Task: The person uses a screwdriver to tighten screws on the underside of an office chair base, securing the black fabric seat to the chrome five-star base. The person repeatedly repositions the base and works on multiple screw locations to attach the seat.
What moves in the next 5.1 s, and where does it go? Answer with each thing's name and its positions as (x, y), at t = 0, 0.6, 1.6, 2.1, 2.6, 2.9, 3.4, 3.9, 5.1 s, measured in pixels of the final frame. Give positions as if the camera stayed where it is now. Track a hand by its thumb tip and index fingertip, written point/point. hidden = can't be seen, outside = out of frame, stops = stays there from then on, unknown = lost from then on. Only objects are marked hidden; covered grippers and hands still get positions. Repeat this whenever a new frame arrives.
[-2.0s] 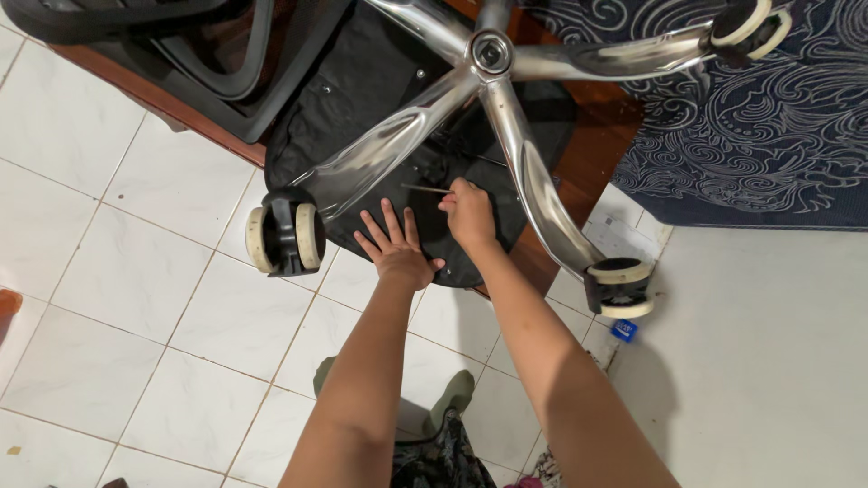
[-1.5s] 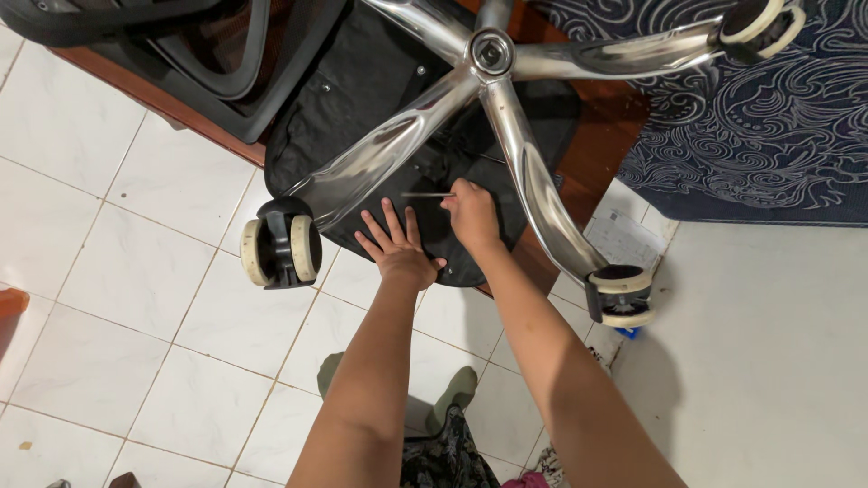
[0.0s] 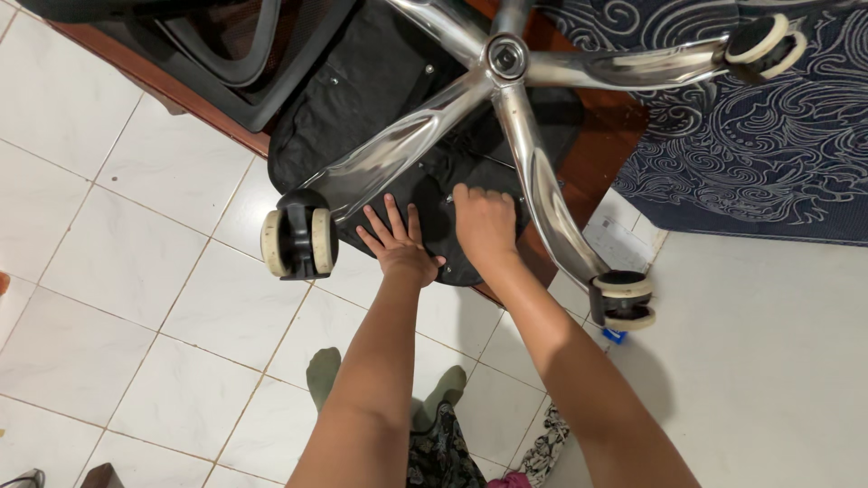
metal L-shaped hex key screwdriver: (454, 199) hidden (462, 213) (471, 207) (480, 201) (468, 199) (447, 194) (459, 196) (454, 201)
right hand: (468, 203)/(466, 204) (457, 205)/(462, 203) (464, 224)/(456, 210) (445, 191)/(451, 194) (471, 196)/(471, 194) (468, 191)/(470, 184) (452, 178)/(461, 181) (470, 195)/(473, 192) (459, 203)/(469, 203)

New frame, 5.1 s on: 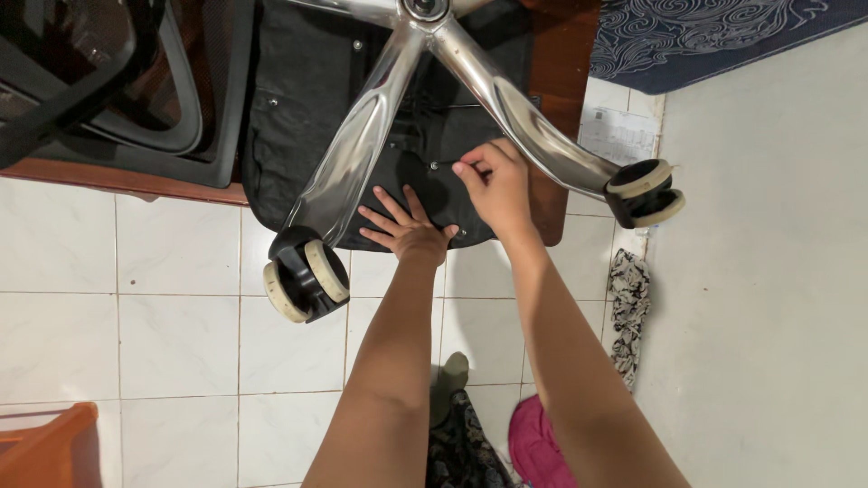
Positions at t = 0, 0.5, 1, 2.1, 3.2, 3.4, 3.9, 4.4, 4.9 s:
metal L-shaped hex key screwdriver: (450, 164) (445, 158) (449, 152) hidden hidden (446, 149) (433, 156) (440, 155) (447, 154)
right hand: (456, 164)/(466, 159) (444, 164)/(441, 147) (459, 129)/(457, 133) (439, 124)/(446, 123) (432, 130)/(445, 130) (452, 126)/(456, 127) (435, 151)/(442, 145) (440, 120)/(447, 108) (457, 152)/(463, 146)

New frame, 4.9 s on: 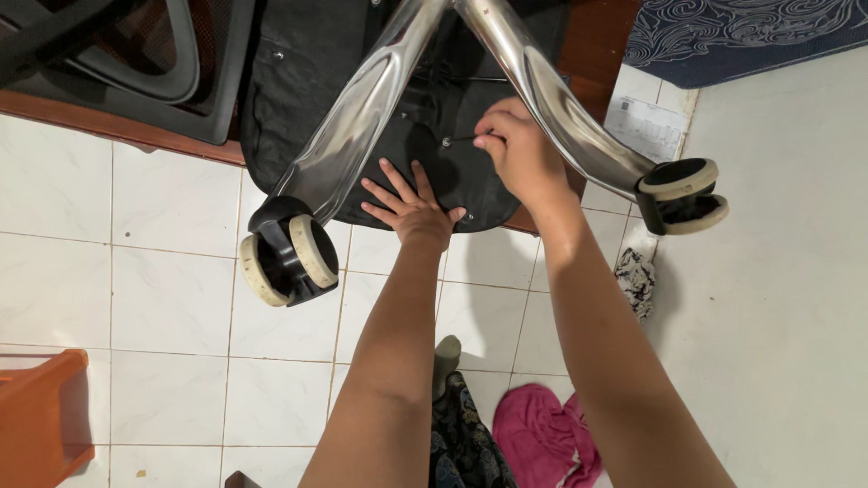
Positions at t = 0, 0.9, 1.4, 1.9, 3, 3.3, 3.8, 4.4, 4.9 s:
metal L-shaped hex key screwdriver: (464, 138) (447, 135) (463, 139) (449, 138) (447, 135) (445, 134) (443, 132) (449, 118) hidden
right hand: (476, 137)/(482, 131) (442, 123)/(458, 114) (470, 134)/(488, 127) (450, 144)/(444, 127) (450, 127)/(450, 124) (467, 144)/(445, 137) (438, 118)/(451, 116) (446, 109)/(450, 101) (477, 102)/(477, 100)

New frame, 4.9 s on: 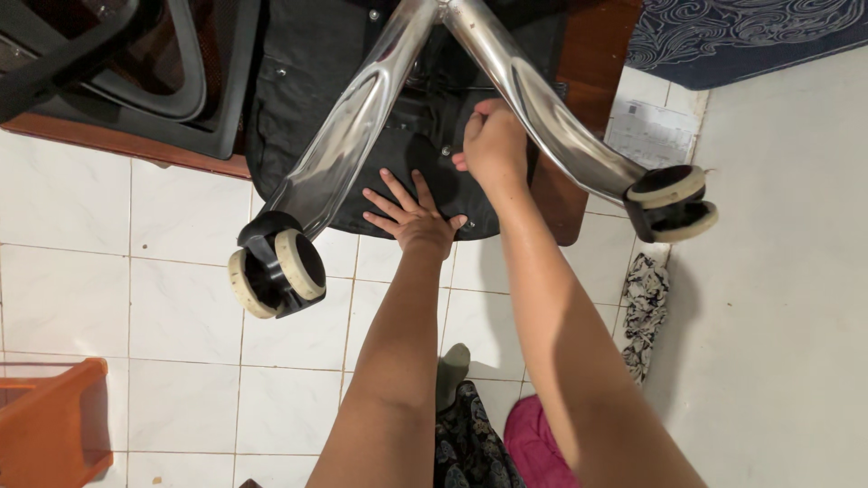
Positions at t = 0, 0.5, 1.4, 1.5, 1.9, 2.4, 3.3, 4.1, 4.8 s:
metal L-shaped hex key screwdriver: hidden hidden (454, 145) (454, 146) (452, 142) (452, 142) (492, 288) hidden hidden
left hand: (465, 216)/(414, 171) (462, 217)/(411, 171) (465, 213)/(413, 168) (464, 213)/(413, 168) (464, 211)/(413, 166) (464, 212)/(413, 164) (314, 268)/(287, 219) unknown
right hand: (475, 112)/(475, 110) (480, 125)/(483, 119) (460, 144)/(478, 128) (461, 145)/(480, 131) (460, 140)/(482, 129) (460, 138)/(479, 132) (531, 267)/(529, 272) unknown

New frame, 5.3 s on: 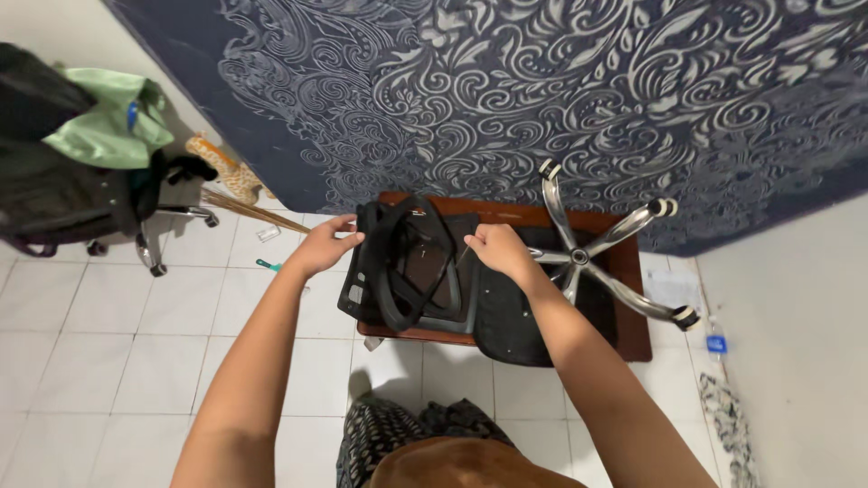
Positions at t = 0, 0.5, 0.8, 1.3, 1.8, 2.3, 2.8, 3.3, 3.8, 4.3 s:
metal L-shaped hex key screwdriver: (461, 256) (416, 197) (426, 184) (437, 179) (423, 173) (387, 201) (415, 273) (590, 347) (641, 359) (536, 258)
small silver screw: hidden (397, 195) (405, 193) (414, 179) (405, 161) (354, 170) (383, 231) (542, 304) hidden hidden
left hand: (361, 237)/(353, 216) (383, 208)/(382, 201) (405, 199)/(403, 194) (415, 181)/(417, 179) (397, 160)/(404, 155) (339, 175)/(351, 164) (370, 235)/(386, 225) (532, 306)/(555, 299) (572, 334)/(577, 316) (475, 258)/(476, 240)
right hand: (464, 237)/(480, 245) (430, 202)/(435, 207) (438, 199)/(437, 203) (447, 193)/(445, 198) (444, 200)/(440, 204) (418, 243)/(414, 247) (446, 324)/(453, 322) (635, 399)/(630, 392) (789, 428)/(709, 379) (691, 426)/(674, 397)

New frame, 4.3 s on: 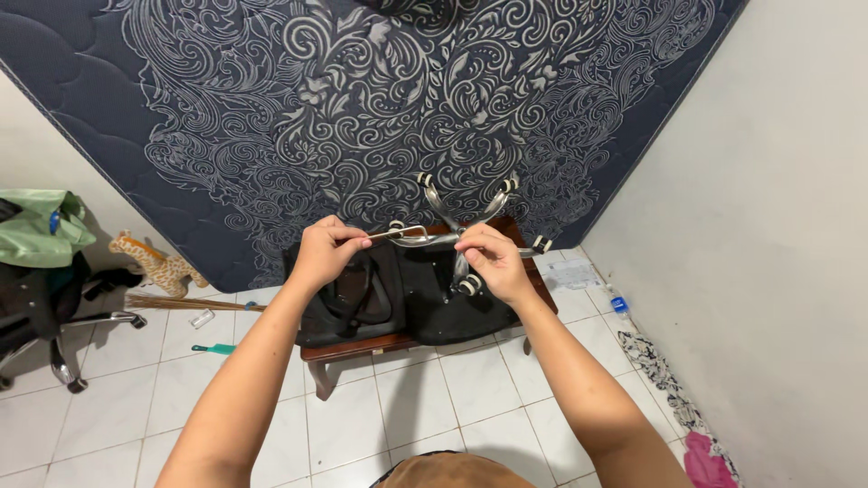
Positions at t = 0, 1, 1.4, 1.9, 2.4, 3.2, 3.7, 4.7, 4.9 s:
metal L-shaped hex key screwdriver: (397, 232) (386, 227) (490, 264) (568, 253) (574, 218) (551, 216) stops
black chair seat with chrome five-star base: (458, 268) (458, 268) (458, 268) (458, 268) (458, 268) (458, 268) (446, 262) (452, 249) (452, 243)
small silver screw: hidden hidden hidden (555, 245) (563, 201) (538, 212) (539, 212) (547, 215) (547, 213)
left hand: (367, 243)/(365, 234) (357, 235)/(356, 228) (468, 264)/(468, 256) (567, 259)/(566, 236) (571, 214)/(568, 185) (516, 286)/(502, 297) (505, 280)/(481, 318) (496, 292)/(455, 303) (487, 287)/(443, 294)
right hand: (464, 253)/(458, 249) (437, 249)/(427, 247) (511, 264)/(503, 259) (582, 260)/(574, 261) (588, 222)/(578, 224) (561, 217)/(555, 221) (560, 217)/(554, 219) (565, 221)/(561, 223) (565, 220)/(561, 222)

